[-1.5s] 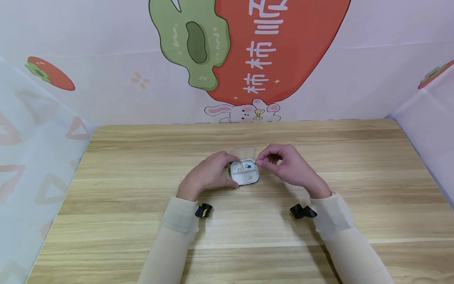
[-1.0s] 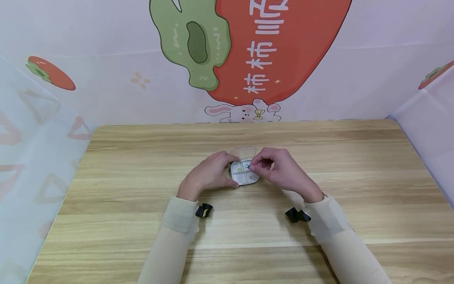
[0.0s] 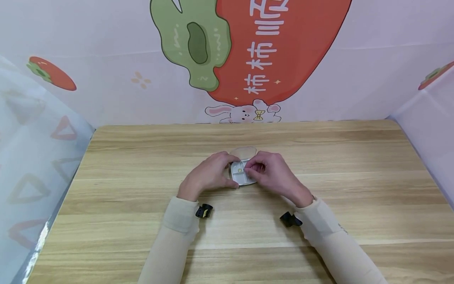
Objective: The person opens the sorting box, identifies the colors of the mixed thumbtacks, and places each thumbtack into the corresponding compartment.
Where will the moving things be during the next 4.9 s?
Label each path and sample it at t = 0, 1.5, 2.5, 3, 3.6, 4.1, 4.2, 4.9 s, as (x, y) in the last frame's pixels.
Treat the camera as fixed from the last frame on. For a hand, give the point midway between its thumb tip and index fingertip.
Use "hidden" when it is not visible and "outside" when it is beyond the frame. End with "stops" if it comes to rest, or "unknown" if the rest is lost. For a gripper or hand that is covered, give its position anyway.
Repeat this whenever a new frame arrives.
right hand: (243, 172) (239, 180) (238, 179) (238, 179) (242, 174) (252, 167) (255, 166) (266, 165)

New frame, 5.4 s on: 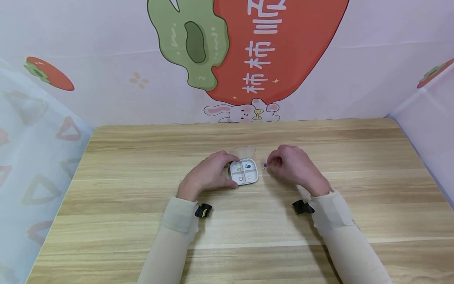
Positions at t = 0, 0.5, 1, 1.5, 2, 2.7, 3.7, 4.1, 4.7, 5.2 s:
orange thumbtack: hidden hidden hidden (263, 167) (261, 165) (258, 162) (267, 152) (268, 152) (263, 154) (258, 161)
right hand: (267, 166) (263, 170) (263, 169) (261, 168) (260, 167) (258, 163) (267, 152) (267, 152) (263, 155) (257, 161)

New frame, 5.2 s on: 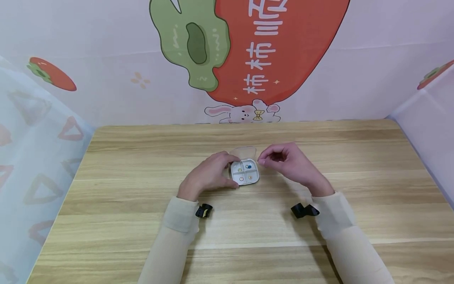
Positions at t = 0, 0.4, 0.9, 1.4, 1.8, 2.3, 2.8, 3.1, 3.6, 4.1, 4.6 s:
orange thumbtack: (259, 161) (257, 165) (254, 168) (252, 170) (252, 172) (251, 175) stops
right hand: (258, 162) (256, 166) (253, 169) (250, 173) (251, 174) (251, 177) (249, 177) (249, 177) (248, 177) (248, 176) (256, 170)

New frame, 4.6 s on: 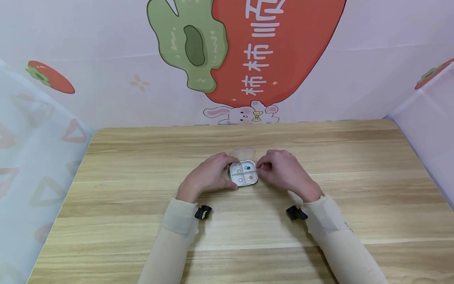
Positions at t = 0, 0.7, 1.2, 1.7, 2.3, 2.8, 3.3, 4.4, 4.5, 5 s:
right hand: (255, 171) (265, 167) stops

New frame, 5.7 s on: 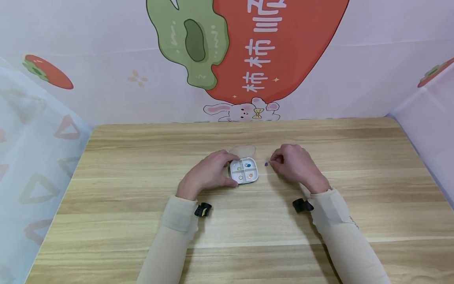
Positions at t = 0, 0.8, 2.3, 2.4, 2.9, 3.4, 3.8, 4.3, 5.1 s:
green thumbtack: (270, 162) (264, 160) (257, 161) (255, 162) (250, 164) (247, 166) (245, 166) stops
right hand: (269, 163) (263, 162) (255, 164) (253, 165) (249, 166) (246, 167) (244, 168) stops

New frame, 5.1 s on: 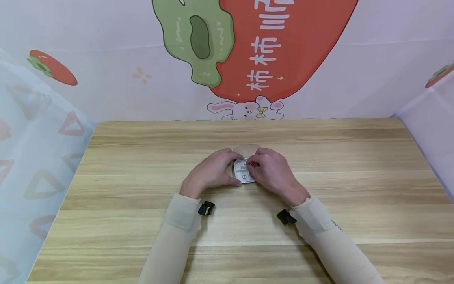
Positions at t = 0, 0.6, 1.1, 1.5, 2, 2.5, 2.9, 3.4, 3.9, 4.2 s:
right hand: (244, 167) (244, 167) (244, 167) (244, 167) (244, 166) (244, 166) (247, 166) (261, 158) (269, 160) (271, 162)

